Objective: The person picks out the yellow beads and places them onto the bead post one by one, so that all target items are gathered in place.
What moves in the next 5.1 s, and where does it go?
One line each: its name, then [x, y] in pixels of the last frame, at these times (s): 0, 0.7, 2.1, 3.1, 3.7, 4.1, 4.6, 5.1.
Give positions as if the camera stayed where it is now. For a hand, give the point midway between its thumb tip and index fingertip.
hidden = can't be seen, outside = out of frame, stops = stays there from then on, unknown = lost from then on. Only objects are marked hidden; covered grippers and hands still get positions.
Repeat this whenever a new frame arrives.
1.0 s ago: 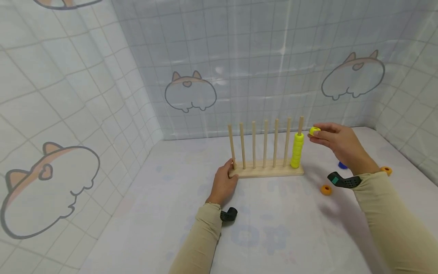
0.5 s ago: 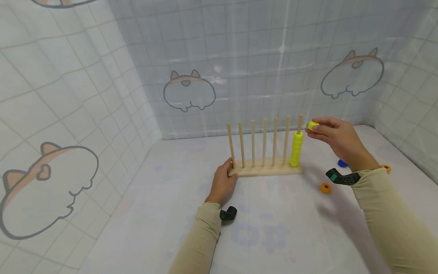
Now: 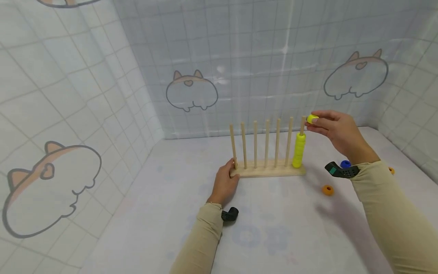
yellow bead: [312, 119] [310, 112] [306, 113] [305, 114] [305, 115] [305, 115] [304, 119] [302, 131]
right hand: [307, 117] [306, 111] [301, 110] [300, 112] [299, 114] [299, 114] [299, 116] [304, 117]

